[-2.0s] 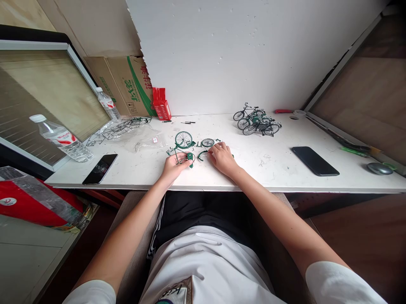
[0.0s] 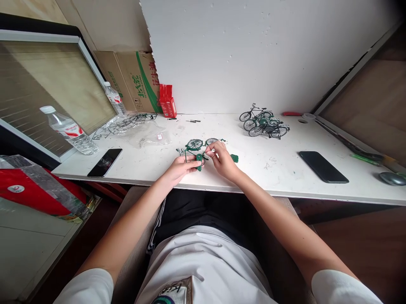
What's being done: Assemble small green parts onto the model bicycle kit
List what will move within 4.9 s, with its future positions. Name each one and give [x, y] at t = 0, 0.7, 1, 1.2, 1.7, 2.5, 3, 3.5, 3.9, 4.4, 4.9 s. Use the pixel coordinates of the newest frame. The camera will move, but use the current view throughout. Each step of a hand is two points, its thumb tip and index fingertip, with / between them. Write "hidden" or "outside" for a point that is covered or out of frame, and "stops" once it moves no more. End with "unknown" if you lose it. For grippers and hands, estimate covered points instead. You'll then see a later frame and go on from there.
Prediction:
small thin screwdriver: hidden hidden hidden hidden hidden hidden hidden hidden [212, 156] [220, 152] [225, 143]
right hand: [208, 149]/[206, 154] [202, 158]/[200, 162] [202, 159]/[200, 162] [202, 160]/[199, 162] [201, 160]/[199, 161] [201, 160]/[200, 161] [200, 160]/[201, 160] [200, 161]/[201, 160] [203, 155]/[203, 157] [220, 154]/[224, 154] [218, 140]/[220, 140]

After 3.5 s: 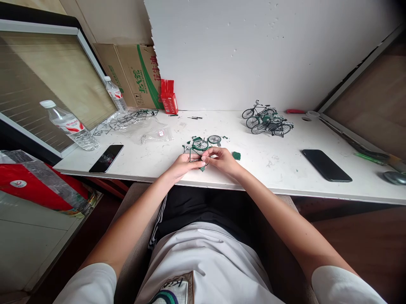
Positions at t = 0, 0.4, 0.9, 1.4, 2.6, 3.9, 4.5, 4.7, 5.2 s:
small thin screwdriver: hidden [214, 153] [222, 150] [228, 140] [211, 157] stops
right hand: [202, 159]/[203, 158] [206, 152]/[206, 154] [222, 151]/[226, 151] [221, 137]/[222, 137] [211, 153]/[208, 153] [212, 153]/[208, 154] [211, 155]/[206, 154] [213, 153]/[204, 152] [213, 156]/[202, 152]

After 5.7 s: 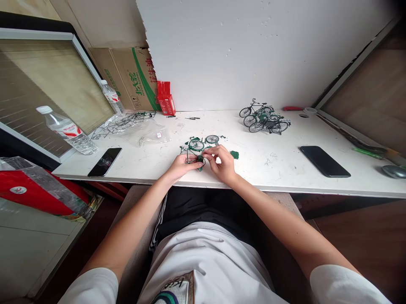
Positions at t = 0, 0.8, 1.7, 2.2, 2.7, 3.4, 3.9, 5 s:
green model bicycle frame with one wheel: [193, 153] [193, 153] [194, 153] [193, 153] [194, 153] [193, 153] [193, 153] [185, 148]
small thin screwdriver: [213, 155] [212, 156] [214, 156] [213, 157] [215, 158] [213, 155] [214, 156] [204, 156]
left hand: [204, 164]/[204, 160] [205, 165]/[204, 160] [204, 165]/[204, 160] [204, 164]/[204, 159] [204, 164]/[204, 159] [204, 164]/[203, 160] [204, 165]/[204, 159] [196, 157]/[191, 148]
right hand: [205, 155]/[205, 155] [207, 154]/[201, 148] [208, 153]/[206, 153] [209, 153]/[204, 154] [205, 152]/[208, 148] [207, 152]/[206, 146] [205, 153]/[204, 152] [201, 157]/[201, 156]

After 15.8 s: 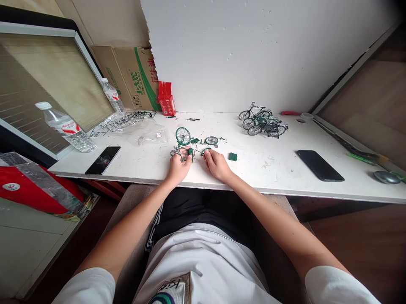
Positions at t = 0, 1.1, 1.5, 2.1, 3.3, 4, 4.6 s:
small thin screwdriver: [200, 152] [204, 150] [210, 147] hidden [206, 154] [205, 156] [211, 150]
tiny dark bicycle part: [222, 139] [222, 139] [222, 139] [222, 138] [196, 151] [196, 153] hidden
right hand: [204, 151]/[204, 161] [203, 154]/[203, 157] [212, 146]/[209, 150] [224, 139]/[223, 138] [197, 150]/[195, 151] [198, 153]/[195, 151] [210, 150]/[208, 145]

